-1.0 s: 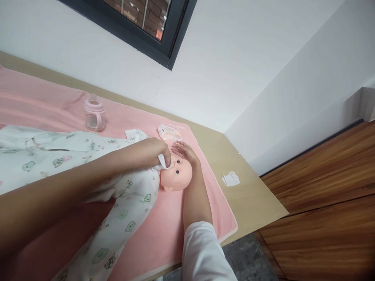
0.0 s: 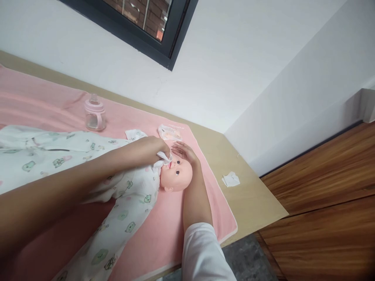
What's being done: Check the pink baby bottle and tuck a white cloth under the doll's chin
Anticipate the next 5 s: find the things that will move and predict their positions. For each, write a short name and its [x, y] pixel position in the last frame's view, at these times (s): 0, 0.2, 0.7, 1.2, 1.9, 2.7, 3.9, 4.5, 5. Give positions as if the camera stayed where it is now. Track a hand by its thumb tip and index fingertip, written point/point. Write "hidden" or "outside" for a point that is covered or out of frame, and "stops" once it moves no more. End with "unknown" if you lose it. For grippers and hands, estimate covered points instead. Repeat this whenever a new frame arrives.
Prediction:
white folded cloth wipe: [162, 158] [163, 157] [166, 154] [166, 153] [164, 164] [167, 160] [164, 140] [160, 133] [170, 127]
left hand: [158, 159]/[165, 161] [160, 157]/[165, 159] [162, 153]/[158, 155] [164, 153]/[164, 155] [160, 163]/[169, 168] [164, 159]/[169, 162] [159, 141]/[167, 142] [160, 133]/[161, 135] [114, 83]/[113, 85]
right hand: [178, 144]/[177, 142] [179, 145]/[177, 143] [178, 145]/[177, 142] [178, 144]/[177, 142] [177, 144]/[177, 142] [178, 144]/[177, 142] [181, 139]/[179, 135] [162, 137]/[166, 133] [180, 124]/[182, 124]

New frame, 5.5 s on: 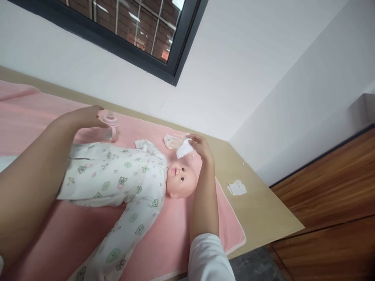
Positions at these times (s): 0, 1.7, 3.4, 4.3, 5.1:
white folded cloth wipe: [185, 148] [177, 140] stops
pink baby bottle with handles: [110, 127] [110, 128] [112, 119] [160, 142] [162, 139]
clear bottle cap: [192, 158] [192, 157] [193, 157] [180, 128] [176, 126]
left hand: [110, 125]/[106, 110] [111, 131]/[111, 118] [116, 122]/[114, 112] [161, 149]/[167, 125] [167, 145]/[167, 110]
right hand: [189, 141]/[187, 137] [197, 149]/[198, 145] [190, 155]/[197, 149] [174, 133]/[183, 112] [170, 146]/[184, 112]

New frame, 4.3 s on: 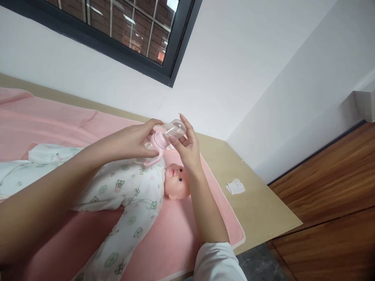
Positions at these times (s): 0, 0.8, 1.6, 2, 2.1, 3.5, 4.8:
pink baby bottle with handles: [156, 144] [158, 140] [195, 139] [198, 150] stops
clear bottle cap: [175, 130] [172, 128] [204, 131] [203, 145] stops
left hand: [158, 151]/[164, 126] [163, 147]/[163, 112] [174, 172]/[181, 154] unknown
right hand: [170, 134]/[179, 113] [166, 147]/[180, 114] [189, 138]/[208, 125] [195, 151]/[206, 140] [197, 154]/[205, 141] [197, 156]/[204, 143] [195, 154]/[208, 144]

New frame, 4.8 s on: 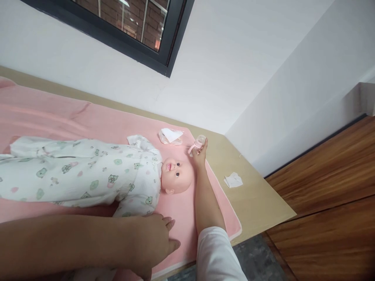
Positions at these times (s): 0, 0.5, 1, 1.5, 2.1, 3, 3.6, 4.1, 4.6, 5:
left hand: outside/[174, 242] [146, 278]/[173, 244] [146, 280]/[172, 244] [151, 280]/[173, 243] [144, 280]/[173, 244] outside/[174, 241] outside/[176, 240] outside/[175, 241] [152, 277]/[174, 242] [152, 280]/[174, 242]
right hand: [193, 148]/[206, 138] [199, 150]/[209, 141] [198, 156]/[197, 152] stops

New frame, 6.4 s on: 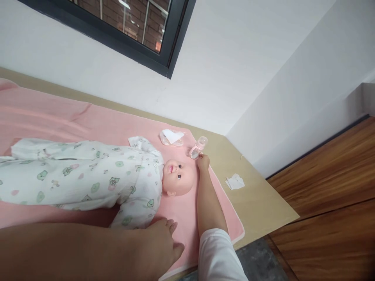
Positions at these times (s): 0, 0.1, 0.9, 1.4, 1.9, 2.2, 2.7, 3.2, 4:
pink baby bottle with handles: [197, 148] [197, 148] [197, 149] [195, 146] [179, 130] [164, 133] [157, 138] stops
clear bottle cap: [202, 141] [202, 141] [203, 142] [200, 139] [195, 122] [183, 124] [175, 130] [175, 134] [179, 133]
left hand: [158, 277]/[176, 245] [156, 280]/[177, 246] outside/[179, 244] [161, 264]/[182, 242] [165, 139]/[170, 118] [166, 145]/[169, 112] [157, 145]/[168, 129] [153, 148]/[163, 138] [151, 149]/[162, 137]
right hand: [200, 159]/[197, 155] [200, 159]/[197, 155] [201, 140]/[209, 139] [194, 141]/[201, 135] [183, 128]/[196, 110] [167, 134]/[180, 107] [165, 136]/[170, 115] [165, 139]/[168, 120] [170, 138]/[174, 118]

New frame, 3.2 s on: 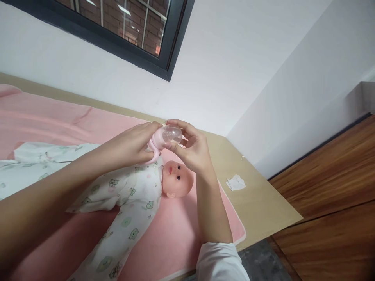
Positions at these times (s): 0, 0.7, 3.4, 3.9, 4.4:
pink baby bottle with handles: [155, 142] [156, 142] [107, 130] stops
clear bottle cap: [173, 135] [177, 134] [194, 155] stops
left hand: [151, 149]/[161, 140] [150, 150]/[161, 138] [110, 134]/[105, 126] unknown
right hand: [163, 141]/[165, 122] [167, 139]/[172, 120] [193, 152]/[194, 150] [193, 156]/[197, 148] [196, 148]/[198, 144]

